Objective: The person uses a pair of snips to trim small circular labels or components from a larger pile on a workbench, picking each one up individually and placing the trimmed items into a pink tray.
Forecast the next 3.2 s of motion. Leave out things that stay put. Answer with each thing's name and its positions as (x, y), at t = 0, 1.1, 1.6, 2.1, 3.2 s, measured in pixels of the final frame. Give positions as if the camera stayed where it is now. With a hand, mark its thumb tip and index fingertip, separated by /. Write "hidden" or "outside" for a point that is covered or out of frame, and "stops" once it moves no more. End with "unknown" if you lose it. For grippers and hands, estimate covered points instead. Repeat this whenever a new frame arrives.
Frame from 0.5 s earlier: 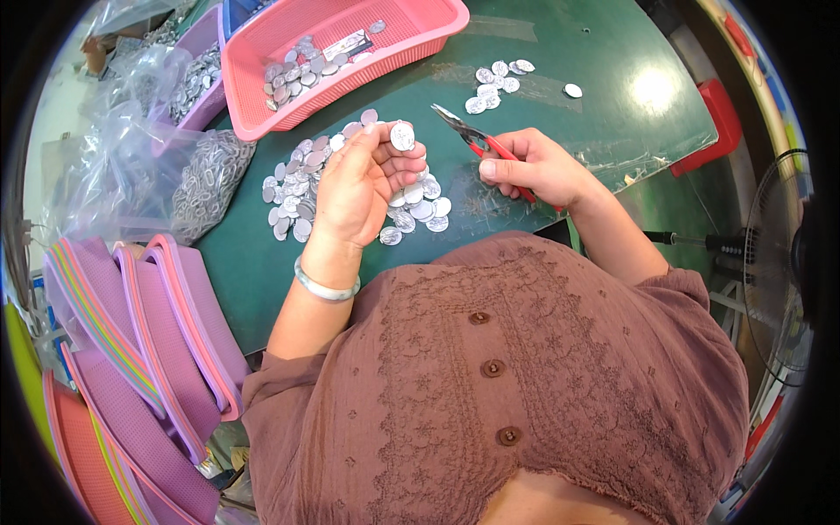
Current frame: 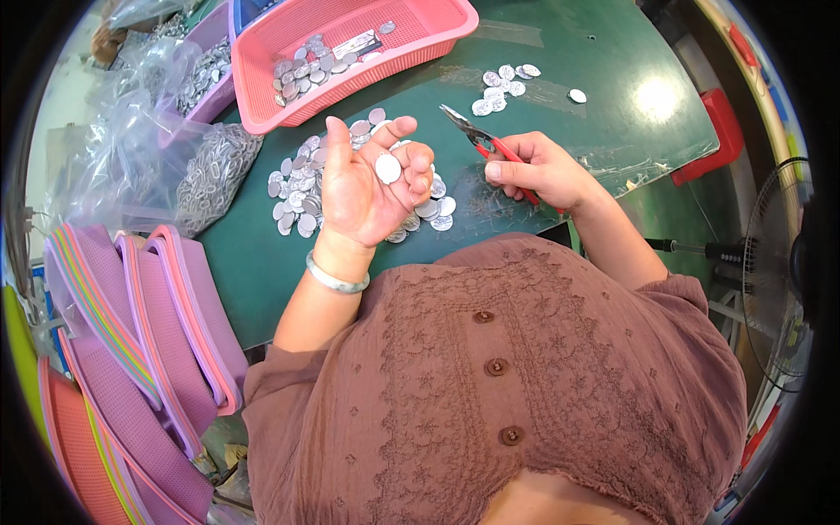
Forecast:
red-handled snips: (490, 144) (487, 145) (474, 170) (472, 172) (478, 154)
left hand: (328, 120)/(410, 128) (370, 183)/(381, 167) (401, 152)/(412, 147) (410, 154)/(415, 151) (403, 152)/(413, 148)
right hand: (486, 168)/(493, 176) (486, 170)/(495, 179) (470, 201)/(494, 195) (469, 202)/(497, 196) (476, 184)/(493, 191)

